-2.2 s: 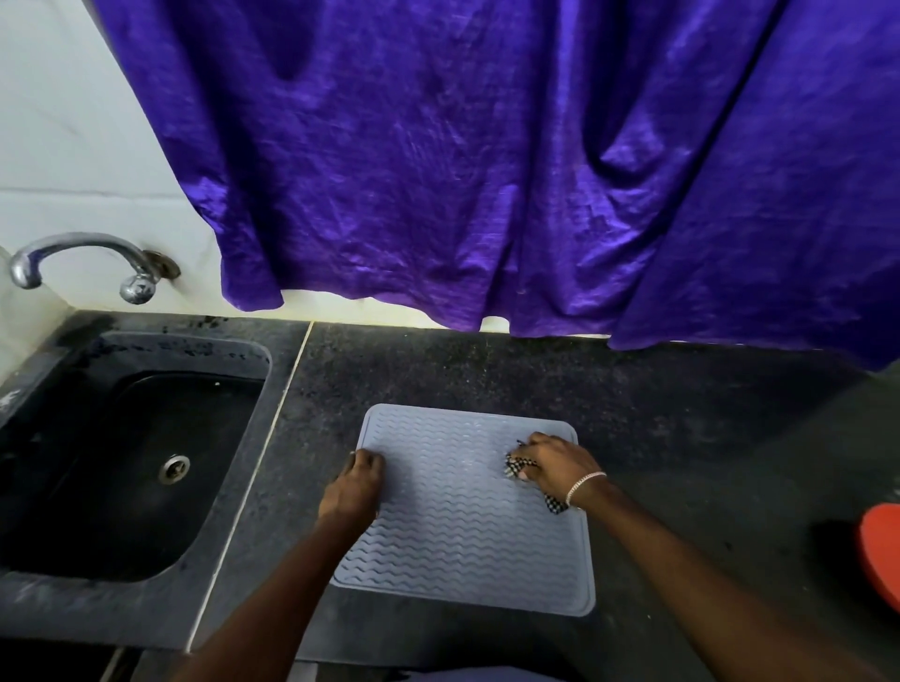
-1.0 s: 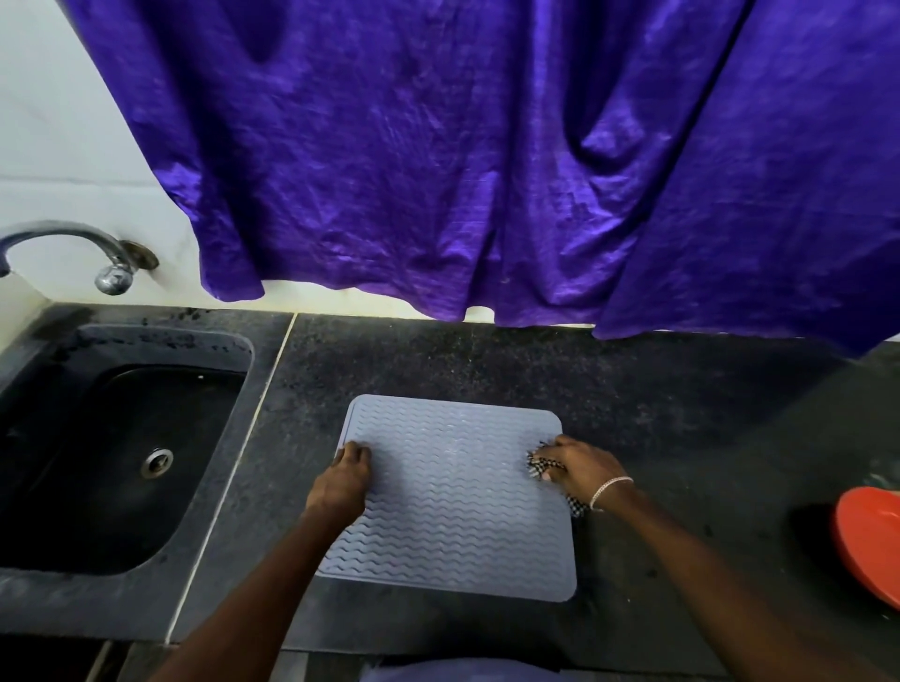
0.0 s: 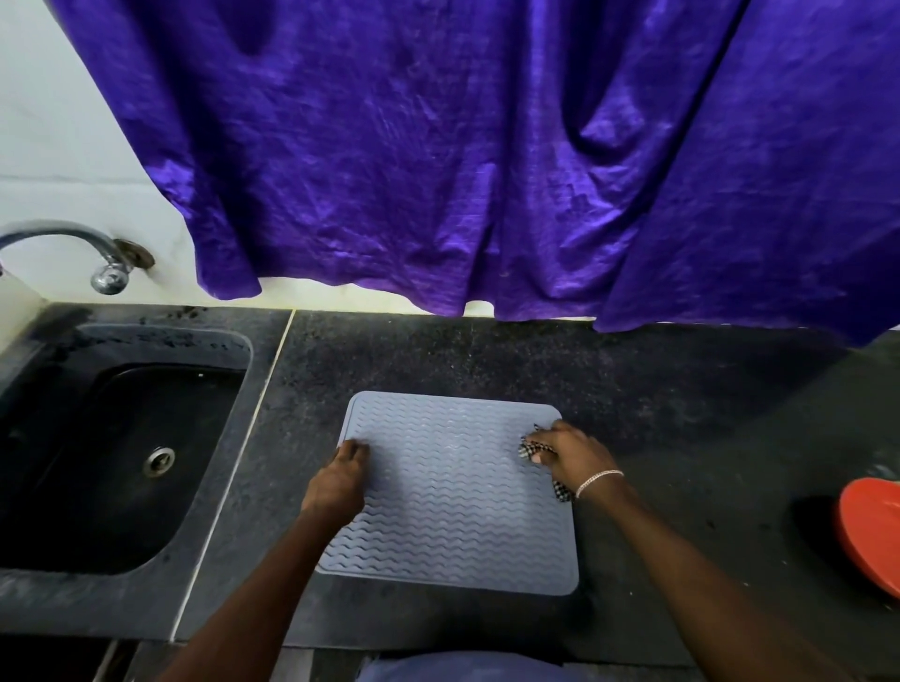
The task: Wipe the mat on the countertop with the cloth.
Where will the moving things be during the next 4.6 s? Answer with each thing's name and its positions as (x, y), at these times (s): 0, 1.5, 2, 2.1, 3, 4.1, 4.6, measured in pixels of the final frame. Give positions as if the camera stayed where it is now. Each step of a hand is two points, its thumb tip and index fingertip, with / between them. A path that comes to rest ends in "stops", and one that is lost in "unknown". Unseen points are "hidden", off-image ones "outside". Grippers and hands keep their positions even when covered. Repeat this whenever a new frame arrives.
black-and-white checkered cloth: (539, 453) (525, 478) (520, 467) (504, 470) (487, 473) (453, 466) (470, 467)
right hand: (537, 457)/(526, 438) (526, 486)/(511, 464) (516, 477)/(507, 454) (504, 479)/(493, 456) (493, 480)/(477, 460) (455, 473)/(443, 455) (472, 478)/(461, 462)

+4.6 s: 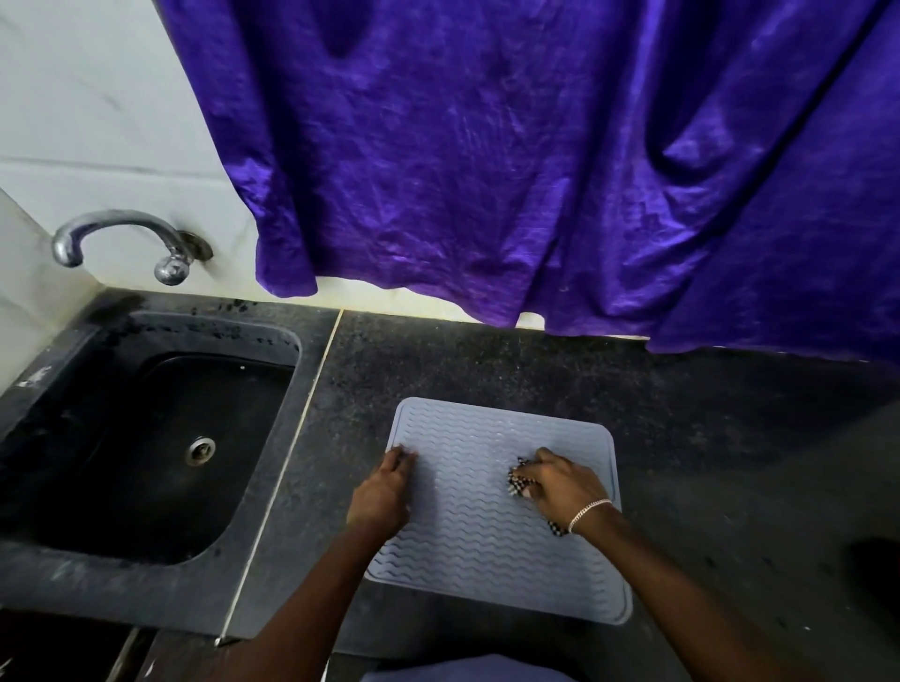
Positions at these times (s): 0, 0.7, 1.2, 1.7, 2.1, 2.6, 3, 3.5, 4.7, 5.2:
black-and-white checkered cloth: (523, 484) (501, 475) (505, 482) (460, 476) (461, 470) (473, 475) (440, 474) (417, 471) (410, 466) (429, 470)
left hand: (401, 505)/(411, 447) (398, 502)/(408, 448) (386, 501)/(395, 443) (381, 497)/(395, 442) (381, 500)/(394, 441) (382, 497)/(394, 440) (381, 500)/(394, 442) stops
right hand: (526, 495)/(513, 478) (506, 483)/(495, 468) (513, 493)/(497, 475) (467, 486)/(451, 468) (464, 481)/(454, 462) (479, 484)/(468, 470) (452, 485)/(435, 466) (425, 478)/(413, 463) (416, 472)/(405, 457) (435, 479)/(423, 463)

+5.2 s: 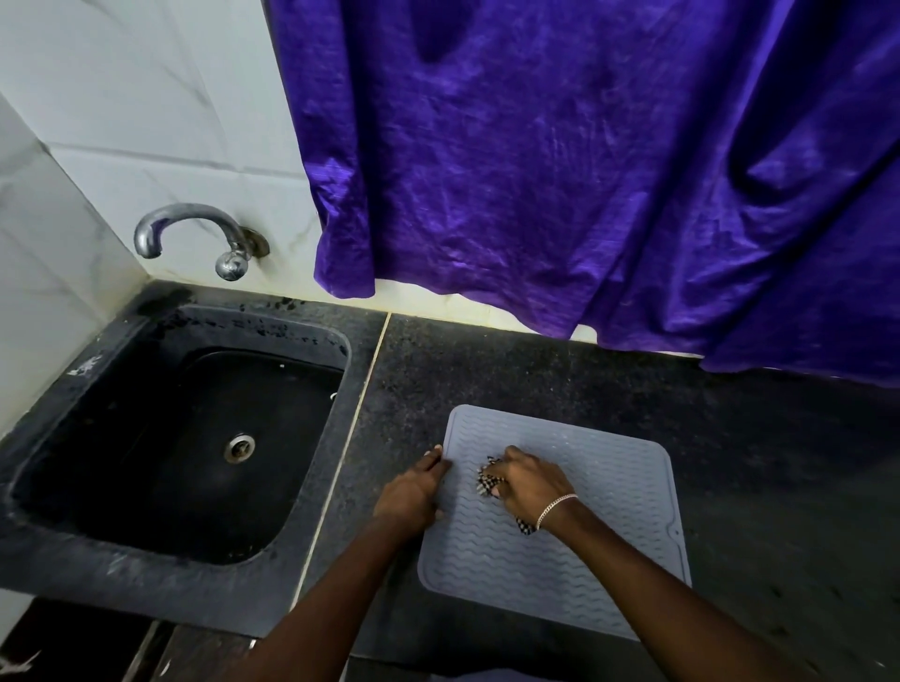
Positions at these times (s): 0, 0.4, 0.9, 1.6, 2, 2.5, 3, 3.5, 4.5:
black-and-white checkered cloth: (491, 481) (454, 492) (482, 486) (511, 493) (528, 510) (517, 510) (549, 509) (578, 523) (583, 531)
left hand: (438, 512)/(448, 454) (444, 506)/(453, 457) (437, 507)/(452, 456) (438, 500)/(451, 449) (440, 491)/(450, 449) (436, 493)/(453, 451) (435, 496)/(454, 450) (439, 505)/(454, 453) (435, 504)/(452, 450)
right hand: (498, 490)/(484, 473) (462, 499)/(448, 483) (491, 497)/(478, 478) (519, 503)/(503, 482) (537, 522)/(518, 499) (524, 526)/(508, 501) (550, 523)/(539, 502) (587, 537)/(570, 518) (592, 546)/(573, 518)

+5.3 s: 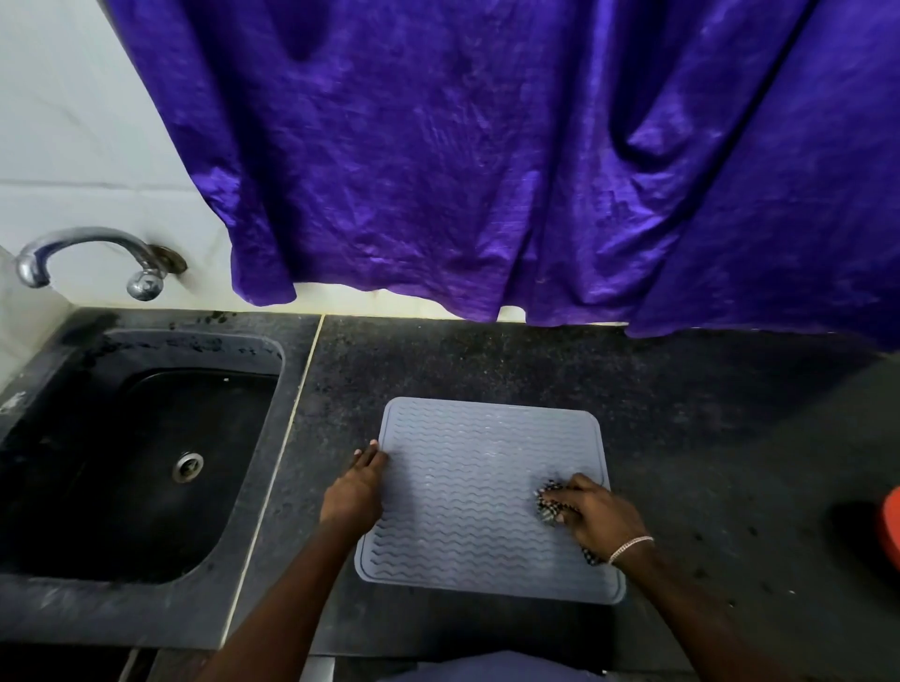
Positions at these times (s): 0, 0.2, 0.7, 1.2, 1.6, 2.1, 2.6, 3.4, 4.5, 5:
black-and-white checkered cloth: (553, 505) (563, 501) (591, 502) (595, 497) (583, 510) (600, 511) (596, 515) (570, 511) (497, 502) (525, 504)
right hand: (561, 516)/(543, 494) (564, 512)/(552, 492) (592, 516)/(579, 492) (599, 509)/(584, 485) (585, 522)/(571, 497) (600, 526)/(589, 499) (597, 528)/(584, 502) (572, 524)/(558, 501) (499, 514)/(487, 490) (529, 516)/(515, 494)

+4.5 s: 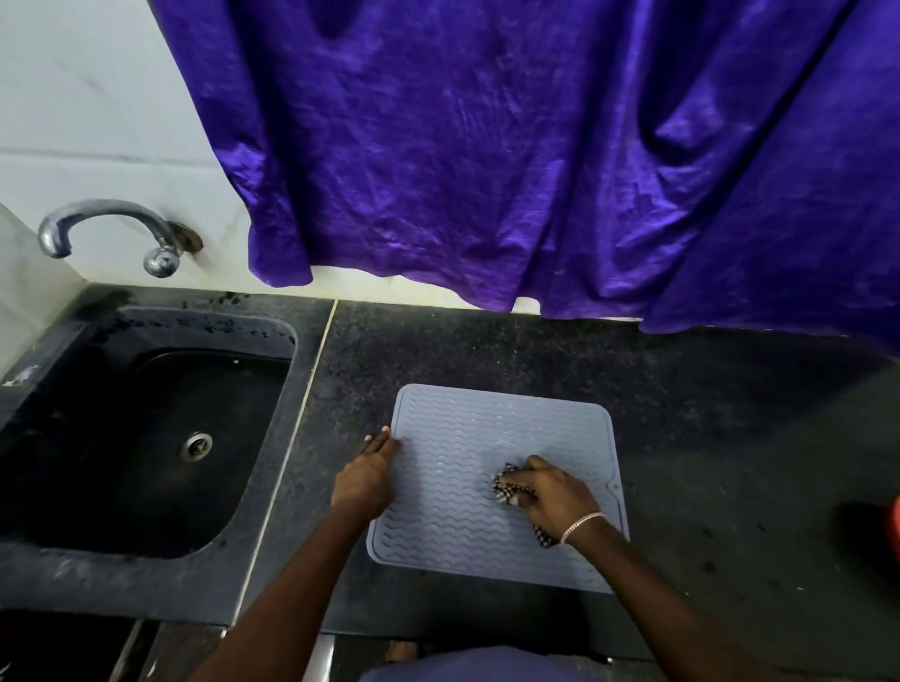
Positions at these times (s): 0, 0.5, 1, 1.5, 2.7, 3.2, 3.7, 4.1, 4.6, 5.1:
black-and-white checkered cloth: (509, 489) (537, 493) (508, 494) (462, 488) (468, 486) (459, 488) (414, 486) (440, 482) (430, 482) (388, 479)
right hand: (511, 502)/(499, 477) (541, 504)/(527, 483) (514, 506)/(496, 484) (469, 496)/(454, 478) (471, 498)/(458, 478) (468, 499)/(451, 480) (423, 493)/(408, 477) (447, 493)/(432, 477) (441, 494)/(421, 473) (397, 489)/(382, 475)

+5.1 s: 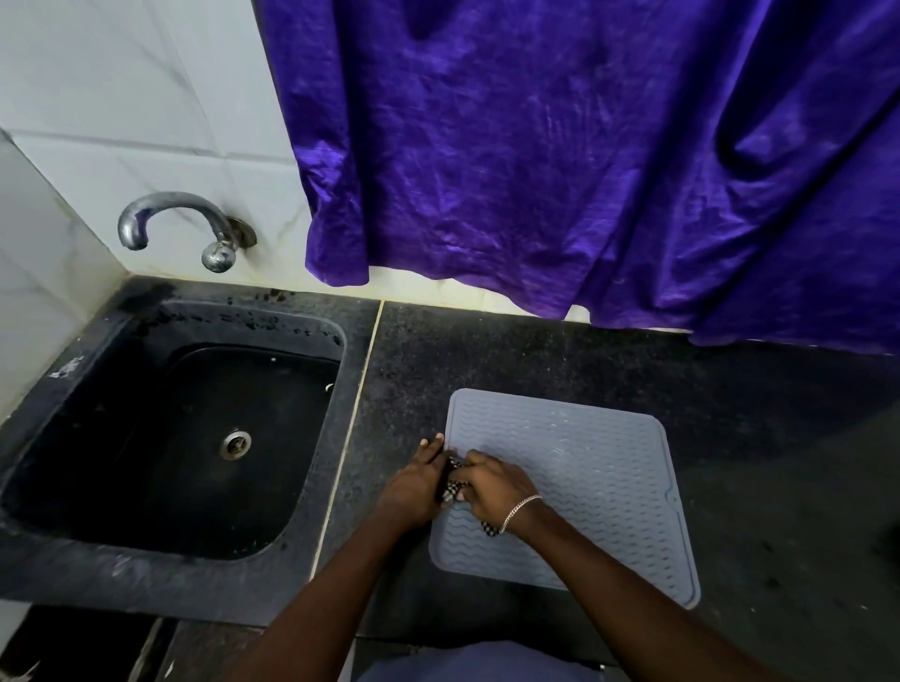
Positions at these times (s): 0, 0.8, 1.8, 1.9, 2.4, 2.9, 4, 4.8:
black-and-white checkered cloth: (453, 485) (457, 513) (541, 524) (529, 519) (585, 534) (586, 537) (685, 548) (643, 570)
left hand: (454, 497)/(451, 443) (441, 509)/(448, 444) stops
right hand: (463, 496)/(446, 482) (466, 524)/(451, 506) (550, 534)/(531, 515) (544, 527)/(522, 507) (596, 548)/(573, 525) (597, 551)/(573, 526) (693, 564)/(669, 535) (659, 587)/(633, 558)

